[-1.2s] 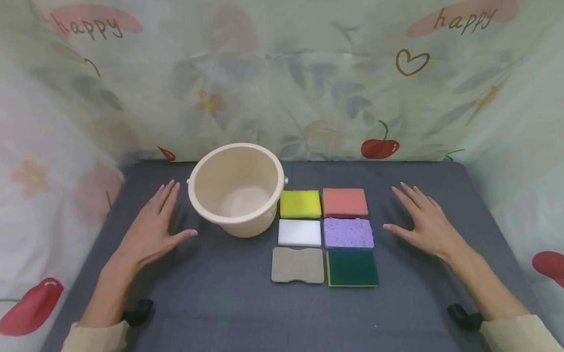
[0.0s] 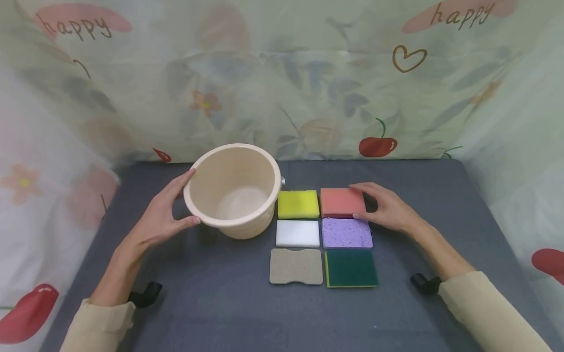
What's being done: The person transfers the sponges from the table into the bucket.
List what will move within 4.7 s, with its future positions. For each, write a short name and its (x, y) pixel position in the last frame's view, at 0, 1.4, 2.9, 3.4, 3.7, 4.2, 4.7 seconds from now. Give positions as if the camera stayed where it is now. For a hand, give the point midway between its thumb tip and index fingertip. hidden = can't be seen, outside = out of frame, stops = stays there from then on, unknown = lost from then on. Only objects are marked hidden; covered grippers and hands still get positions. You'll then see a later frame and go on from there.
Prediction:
pink sponge: (343, 201) (341, 185) (271, 165) (245, 164) (235, 168) (226, 176) (220, 178)
right hand: (349, 200) (346, 186) (278, 165) (254, 162) (245, 165) (236, 172) (229, 177)

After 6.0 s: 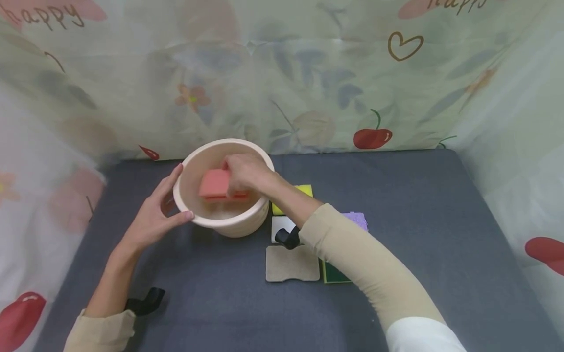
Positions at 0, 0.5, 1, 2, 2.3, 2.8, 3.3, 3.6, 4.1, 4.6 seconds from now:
pink sponge: (224, 185) (234, 197) stops
right hand: (232, 182) (227, 181) (219, 177) (242, 173) (258, 176) (287, 180) (317, 191) (331, 197) (348, 206) (355, 216)

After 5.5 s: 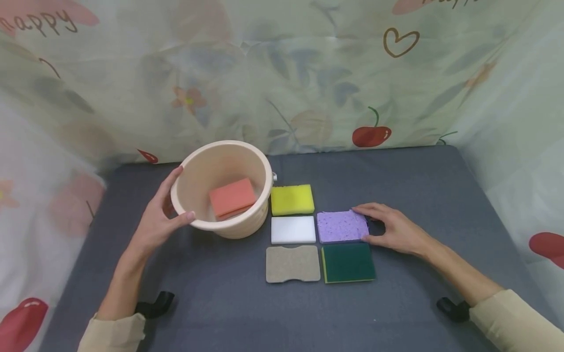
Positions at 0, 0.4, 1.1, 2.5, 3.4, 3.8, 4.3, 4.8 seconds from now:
purple sponge: (343, 226) (343, 225) (338, 223) (320, 209) (284, 194) (262, 180) (246, 173) (229, 173)
right hand: (354, 222) (350, 221) (340, 220) (327, 206) (293, 189) (272, 180) (255, 173) (239, 171)

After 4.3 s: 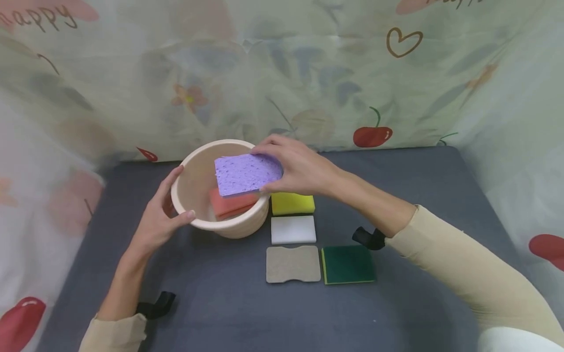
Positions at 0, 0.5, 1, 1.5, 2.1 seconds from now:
purple sponge: (248, 173) (231, 173) (217, 182) (216, 193) (220, 202)
right hand: (256, 173) (240, 171) (227, 180) (227, 190) (234, 195)

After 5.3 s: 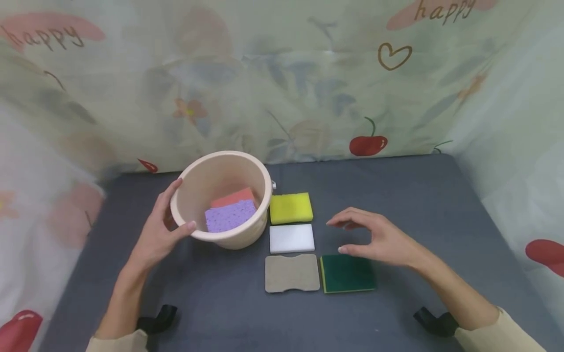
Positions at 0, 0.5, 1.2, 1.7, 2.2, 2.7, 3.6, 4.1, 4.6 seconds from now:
green and yellow scouring sponge: (347, 273) (347, 273) (348, 273) (349, 272) (346, 266) (334, 263) (301, 239) (287, 221) (268, 205)
right hand: (332, 234) (348, 251) (346, 266) (344, 267) (343, 261) (332, 259) (302, 236) (288, 218) (271, 204)

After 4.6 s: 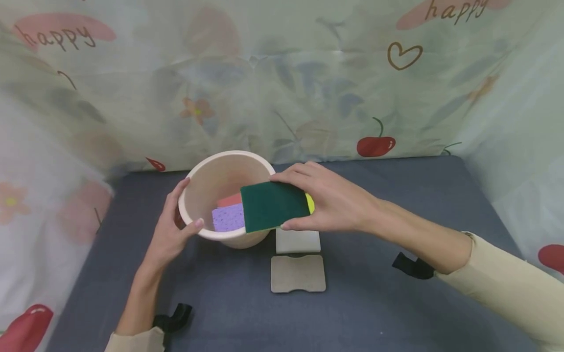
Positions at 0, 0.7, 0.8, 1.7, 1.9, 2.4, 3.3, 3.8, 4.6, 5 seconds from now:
green and yellow scouring sponge: (275, 205) (251, 192) (248, 192) (229, 195) (227, 198) (225, 206) (233, 213) stops
right hand: (277, 204) (254, 190) (251, 190) (231, 193) (229, 195) (227, 203) (236, 195) (256, 187) (291, 188) (301, 189)

